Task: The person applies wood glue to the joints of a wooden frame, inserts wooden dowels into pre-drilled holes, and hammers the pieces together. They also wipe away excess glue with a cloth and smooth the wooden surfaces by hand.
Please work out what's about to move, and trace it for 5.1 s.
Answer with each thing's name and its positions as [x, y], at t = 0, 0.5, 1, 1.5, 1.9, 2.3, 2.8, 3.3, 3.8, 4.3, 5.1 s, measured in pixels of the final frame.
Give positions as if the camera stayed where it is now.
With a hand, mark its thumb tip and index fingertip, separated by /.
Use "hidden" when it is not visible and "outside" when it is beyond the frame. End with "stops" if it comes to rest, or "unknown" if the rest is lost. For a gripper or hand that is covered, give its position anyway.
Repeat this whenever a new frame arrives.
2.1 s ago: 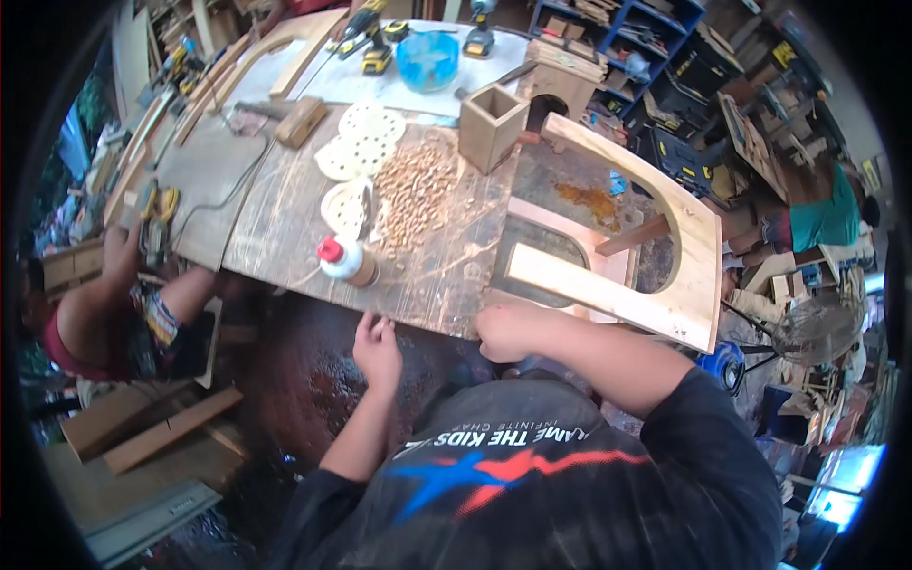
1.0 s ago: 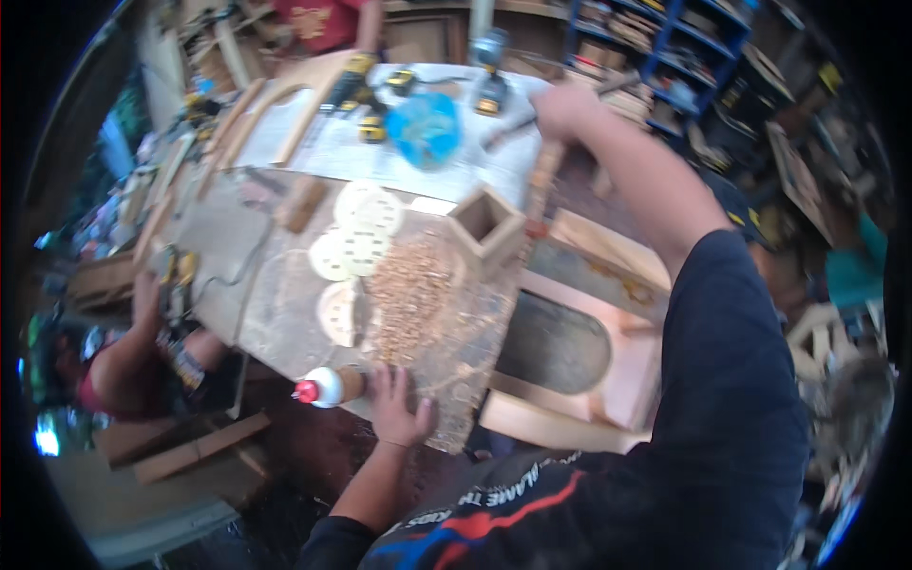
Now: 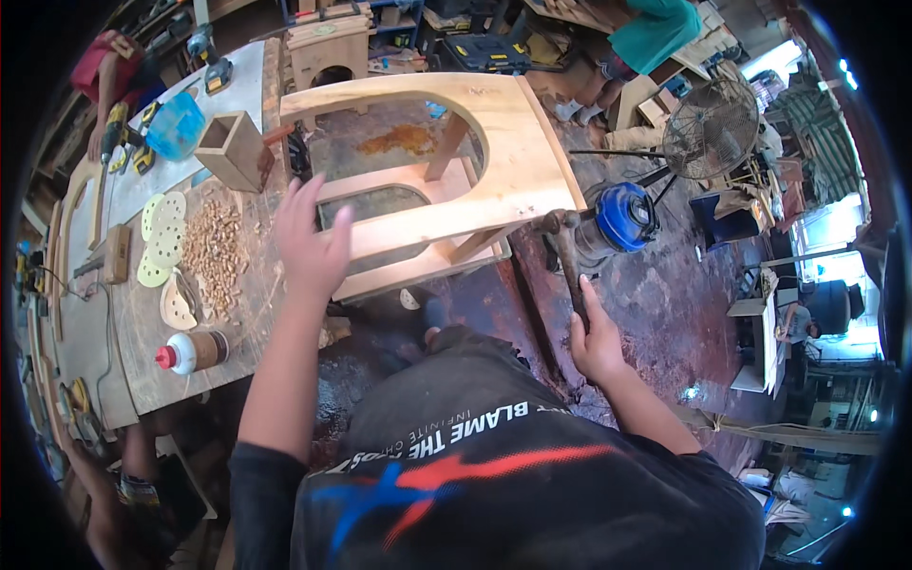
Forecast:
ball-peen hammer: [571, 274] [596, 234] [555, 245] [572, 229] [572, 228] [581, 227] [557, 244] [584, 231] [595, 230] [570, 237] [514, 98]
left hand: [344, 208]/[320, 174] [368, 185]/[342, 166] [356, 182]/[332, 170] [356, 182]/[332, 170] [354, 182]/[333, 174] [351, 181]/[329, 174] [348, 184]/[327, 172] [348, 183]/[326, 165] [344, 186]/[323, 168] [347, 182]/[325, 165] [352, 188]/[331, 173]
right hand: [575, 316]/[584, 275] [583, 277]/[601, 237] [559, 283]/[554, 244] [574, 272]/[572, 231] [573, 273]/[571, 232] [574, 269]/[579, 229] [564, 280]/[556, 245] [581, 267]/[580, 230] [584, 268]/[592, 231] [572, 275]/[569, 241] [512, 115]/[512, 87]

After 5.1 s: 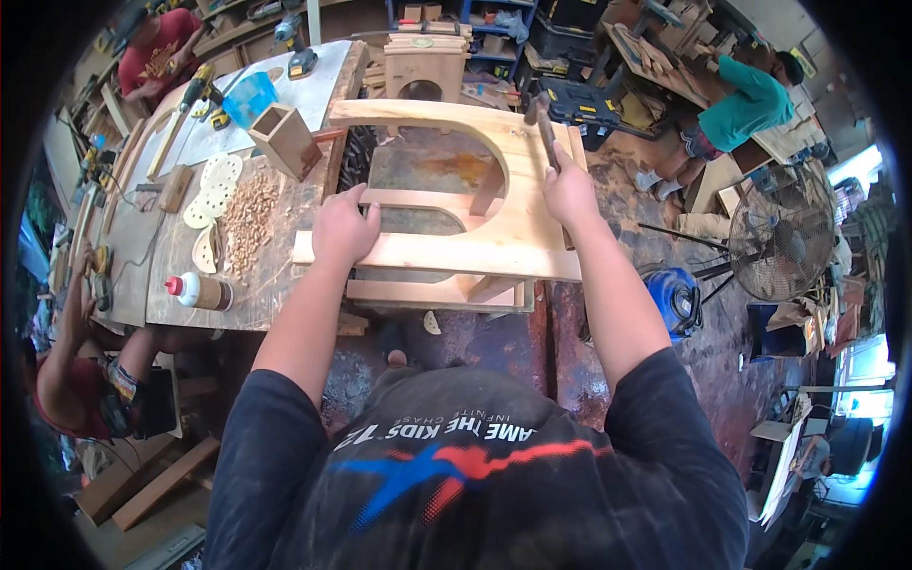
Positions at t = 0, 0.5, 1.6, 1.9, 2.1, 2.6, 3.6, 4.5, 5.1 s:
ball-peen hammer: [550, 147] [559, 150] [557, 162] [556, 163] [571, 158] [559, 162] [550, 150] [546, 156] [540, 155]

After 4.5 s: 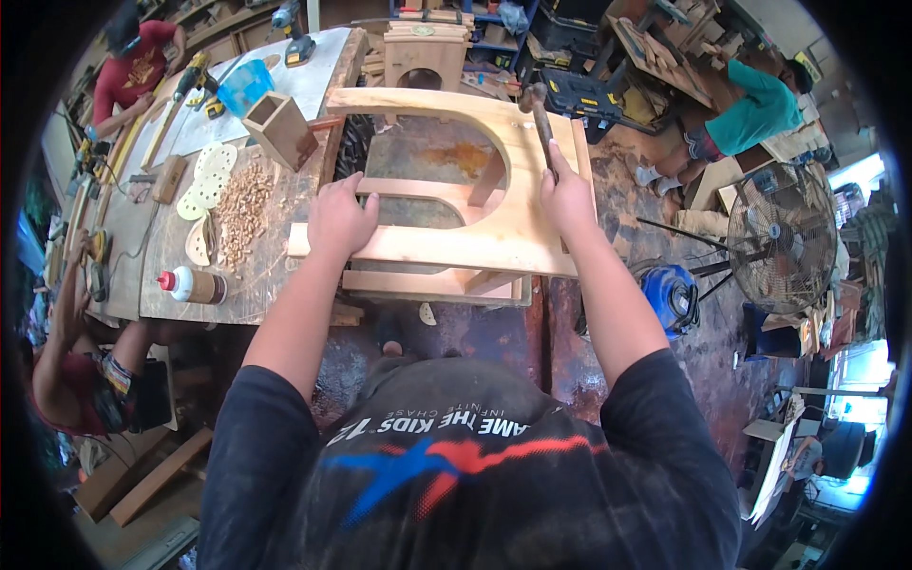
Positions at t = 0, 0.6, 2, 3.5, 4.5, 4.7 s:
ball-peen hammer: [549, 147] [542, 146] [277, 217] [255, 225] stops
crumpled pinkish cloth: [138, 191] [138, 191] [138, 191] [153, 195] [249, 202] [421, 200]
left hand: [371, 189]/[355, 169] [371, 187]/[357, 165] [245, 291]/[254, 310] [149, 190]/[143, 196] [227, 266]/[217, 249] [296, 270]/[294, 233]
right hand: [546, 168]/[548, 137] [545, 161]/[545, 133] [283, 249]/[283, 221] [319, 236]/[318, 222] [212, 246]/[217, 214] [421, 222]/[419, 174]

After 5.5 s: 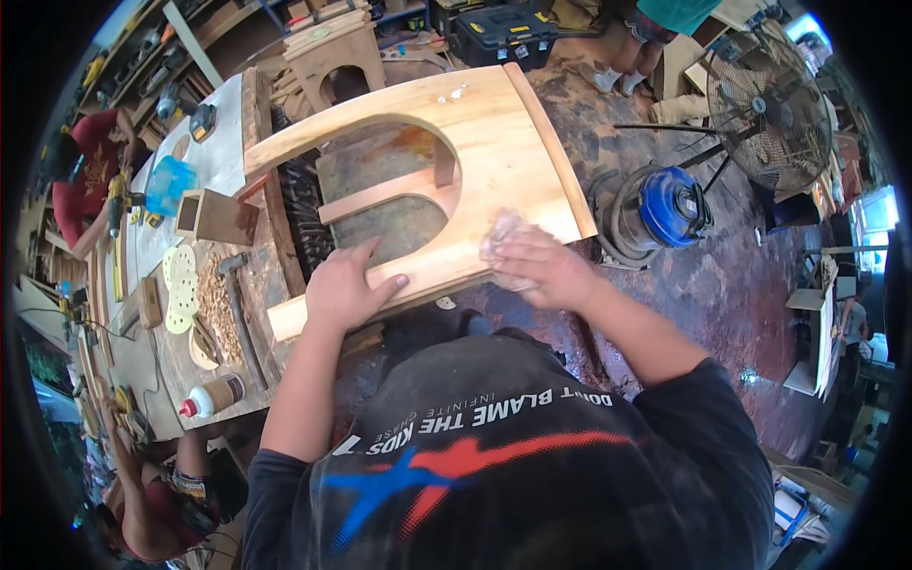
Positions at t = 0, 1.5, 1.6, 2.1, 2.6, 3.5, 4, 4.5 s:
crumpled pinkish cloth: [510, 249] [506, 270] [510, 274] [517, 259] [497, 269] [520, 271] [489, 180] [436, 53]
left hand: [402, 276]/[374, 237] [391, 275]/[376, 243] [392, 275]/[374, 245] [388, 270]/[369, 246] [384, 264]/[364, 243] stops
right hand: [517, 275]/[503, 258] [517, 260]/[491, 253] [521, 269]/[494, 264] [524, 261]/[517, 247] [504, 246]/[494, 234] [515, 260]/[500, 250] [500, 151]/[509, 148] [446, 43]/[444, 31]

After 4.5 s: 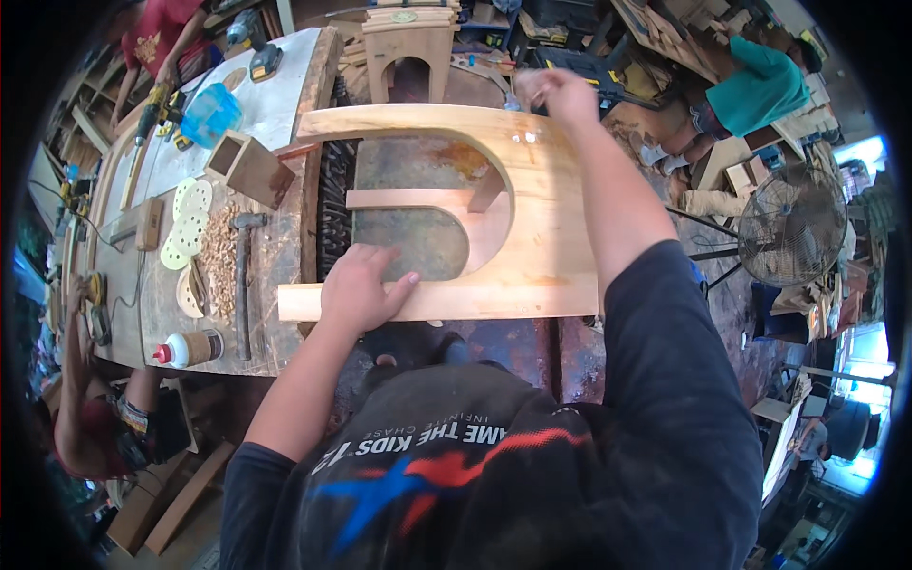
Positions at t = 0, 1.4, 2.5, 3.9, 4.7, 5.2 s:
crumpled pinkish cloth: [529, 90] [532, 134] [511, 136] hidden hidden [504, 136]
left hand: [412, 273]/[394, 249] [415, 272]/[399, 246] [409, 269]/[396, 245] [412, 267]/[398, 244] [407, 261]/[392, 241] [404, 255]/[390, 239]
right hand: [539, 82]/[540, 69] [533, 142]/[537, 141] [512, 141]/[525, 138] [506, 130]/[508, 134] [506, 136]/[504, 136] [517, 137]/[517, 137]

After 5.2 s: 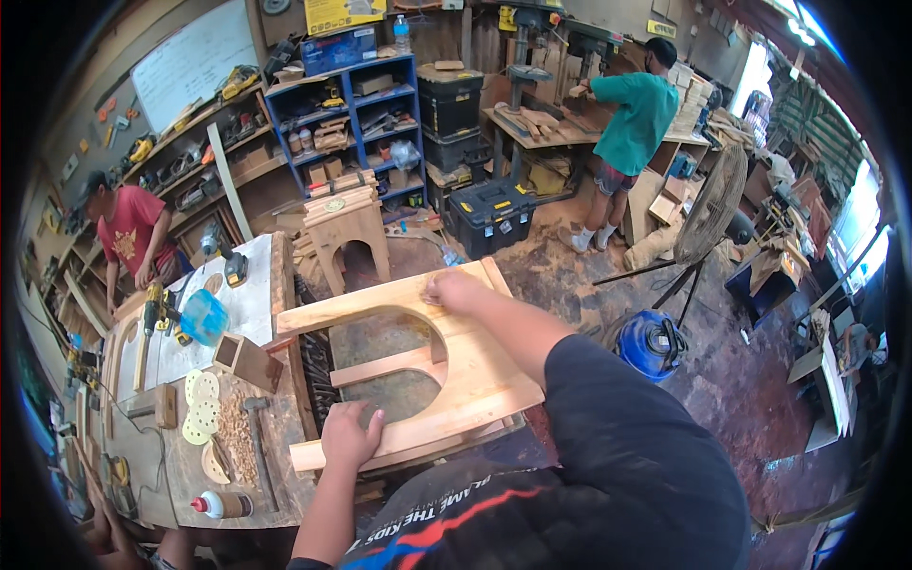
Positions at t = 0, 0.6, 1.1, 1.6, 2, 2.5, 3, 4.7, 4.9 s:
crumpled pinkish cloth: [429, 295] [456, 277] [455, 293] [435, 289] [499, 352] [490, 413] [476, 414] [135, 401] [135, 401]
left hand: [379, 411]/[366, 402] [384, 410]/[369, 401] [383, 415]/[370, 405] [378, 415]/[366, 407] [375, 413]/[361, 395] [372, 414]/[355, 393] [352, 409]/[337, 390] [288, 495]/[288, 488] [294, 493]/[285, 475]
right hand: [438, 292]/[439, 291] [454, 269]/[455, 270] [455, 289]/[460, 292] [435, 288]/[436, 285] [501, 358]/[491, 356] [500, 427]/[483, 424] [479, 406]/[471, 399] [241, 439]/[245, 439] [302, 446]/[301, 441]

